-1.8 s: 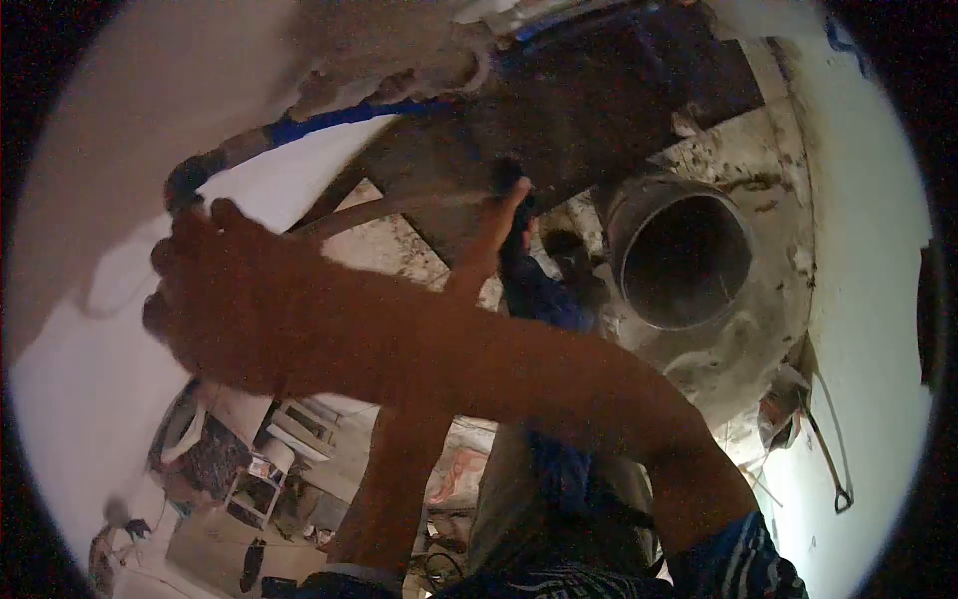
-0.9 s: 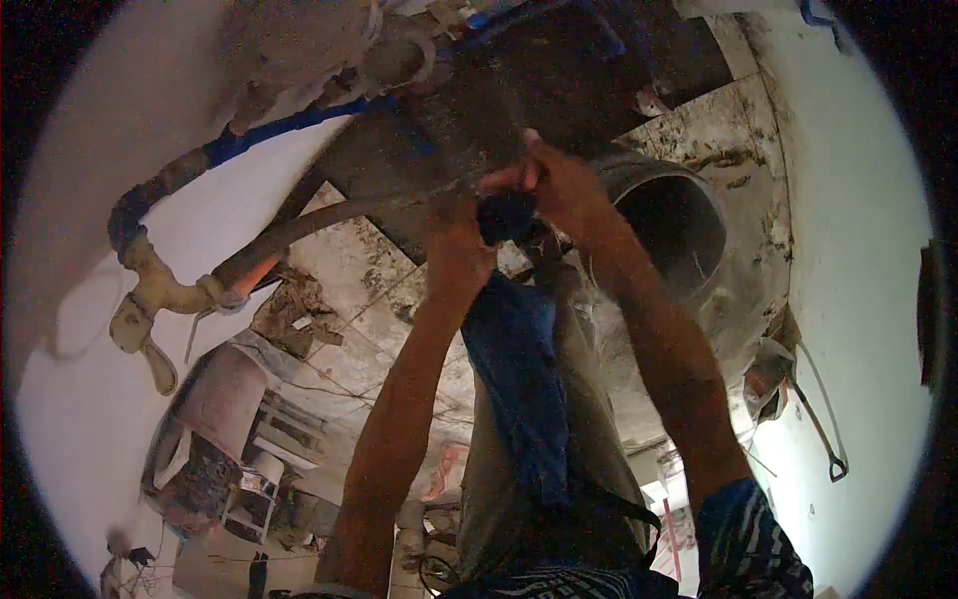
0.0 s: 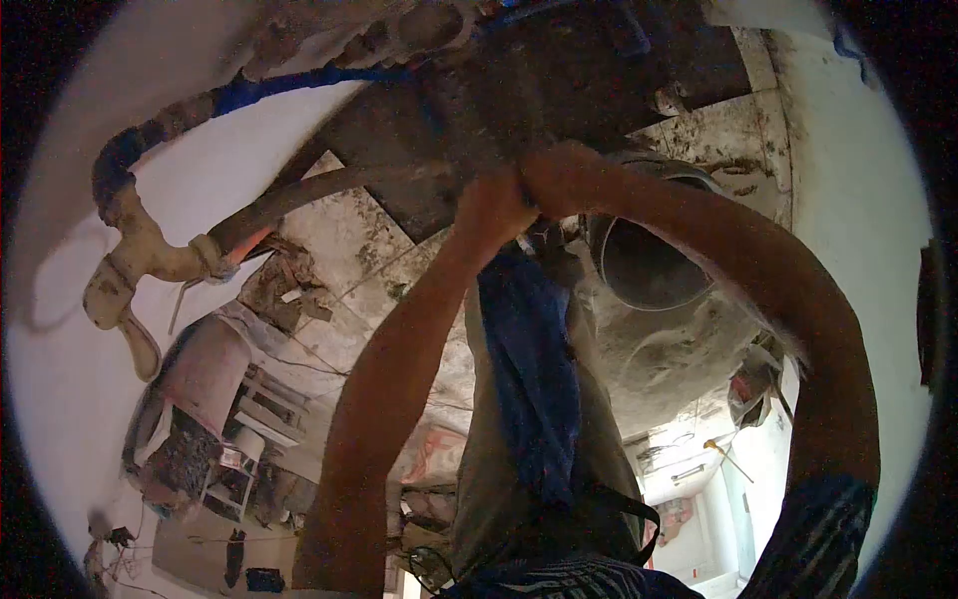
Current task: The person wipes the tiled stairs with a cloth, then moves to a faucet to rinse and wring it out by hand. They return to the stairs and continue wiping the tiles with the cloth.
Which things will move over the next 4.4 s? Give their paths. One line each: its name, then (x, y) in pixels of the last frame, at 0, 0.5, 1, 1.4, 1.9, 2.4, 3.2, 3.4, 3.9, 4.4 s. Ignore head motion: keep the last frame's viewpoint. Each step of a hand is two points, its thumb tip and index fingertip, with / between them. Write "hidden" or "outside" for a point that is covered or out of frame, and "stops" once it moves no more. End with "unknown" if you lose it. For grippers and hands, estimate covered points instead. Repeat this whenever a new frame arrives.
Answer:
blue cloth: (527, 329) (533, 318) (534, 318) (537, 322) (543, 345) (558, 356) (529, 382) (540, 411) (552, 517) (609, 431)
dark grey bucket: (651, 247) (651, 247) (651, 247) (658, 229) (661, 204) (575, 157) (507, 160) stops
left hand: (538, 199)/(523, 173) (554, 200)/(547, 201) (529, 188)/(506, 196) (519, 196)/(511, 211) (516, 238)/(498, 234) (544, 259)/(522, 246) (516, 291)/(495, 245) (537, 333)/(534, 294) (603, 472)/(619, 454) (695, 333)/(695, 310)
right hand: (546, 201)/(534, 181) (532, 174)/(499, 144) (693, 269)/(702, 276) (659, 286)/(658, 275) (660, 272)/(657, 265) (610, 218)/(612, 213) (517, 254)/(533, 226) (575, 275)/(554, 255) (600, 524)/(559, 512) (700, 352)/(699, 331)

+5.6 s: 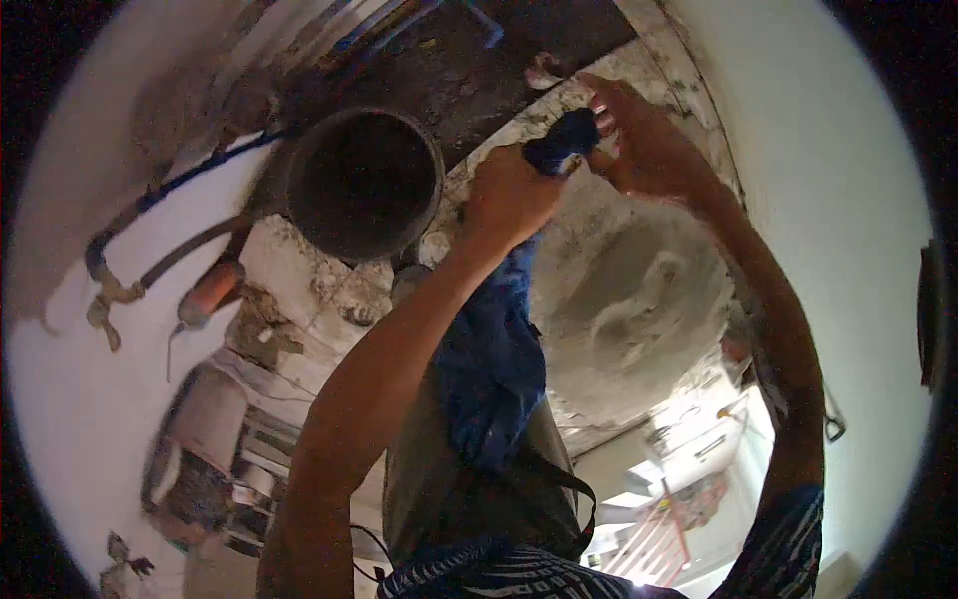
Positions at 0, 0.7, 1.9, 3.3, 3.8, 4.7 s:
blue cloth: (494, 322) (547, 485) (657, 523) (679, 542) (668, 547) (690, 551)
left hand: (563, 178)/(539, 176) (555, 429)/(559, 398) (658, 531)/(665, 514) (683, 545)/(684, 540) (670, 555)/(669, 554) (696, 546)/(696, 544)
right hand: (583, 153)/(572, 80) (637, 435)/(628, 416) (680, 483)/(679, 478) (629, 537)/(626, 531) (662, 550)/(661, 543) (685, 557)/(685, 555)

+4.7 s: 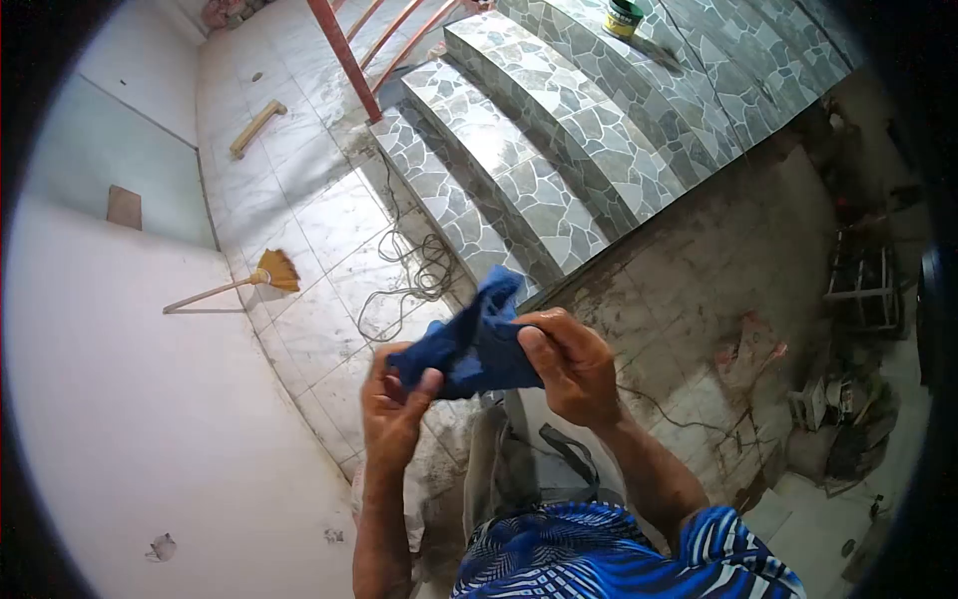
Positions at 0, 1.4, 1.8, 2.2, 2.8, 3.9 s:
blue cloth: (472, 347) (314, 88) (307, 59) (331, 13) outside (289, 87)
left hand: (435, 372)/(416, 348) (257, 109)/(260, 110) (272, 70)/(273, 63) (315, 35)/(316, 28) outside/(273, 13) (253, 84)/(263, 80)
right hand: (525, 336)/(517, 331) (277, 121)/(279, 99) (298, 82)/(301, 63) (330, 6)/outside (334, 1)/outside (235, 129)/(244, 127)

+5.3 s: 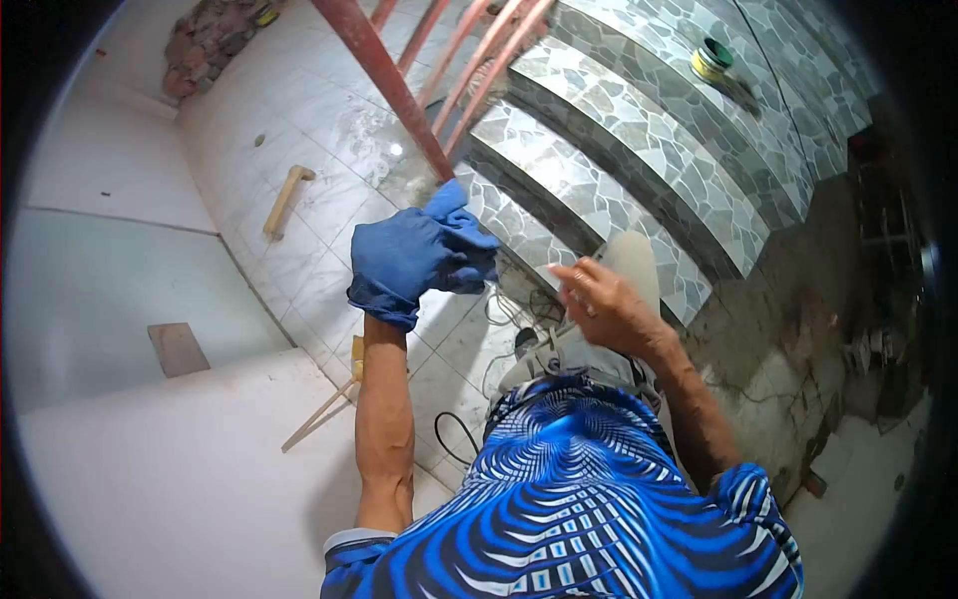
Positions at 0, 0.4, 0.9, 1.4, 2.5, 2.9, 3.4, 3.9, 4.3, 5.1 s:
blue cloth: (419, 258) (475, 159) (584, 26) (625, 142) (630, 138) (631, 142) (636, 141) (634, 140) (612, 123) (632, 130)
left hand: (478, 246)/(484, 223) (505, 134)/(505, 122) (602, 27)/(593, 21) (657, 176)/(657, 175) (650, 165)/(662, 163) (652, 168)/(661, 164) (660, 168)/(667, 163) (653, 168)/(663, 165) (620, 137)/(628, 136) (649, 157)/(651, 151)
right hand: (570, 295)/(553, 268) (703, 269)/(704, 247) (728, 198)/(734, 193) (712, 192)/(718, 189) stops

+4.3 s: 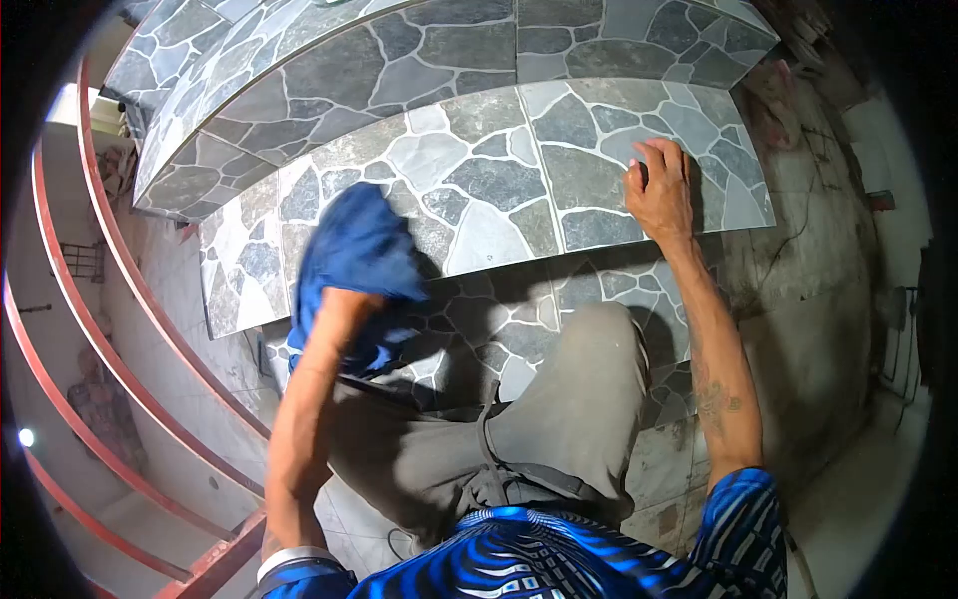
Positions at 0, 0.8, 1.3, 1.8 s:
blue cloth: (356, 270) (384, 265) (421, 273) (349, 235)
left hand: (394, 268)/(401, 246) (466, 263)/(457, 251) (513, 276)/(508, 262) (455, 180)/(452, 175)

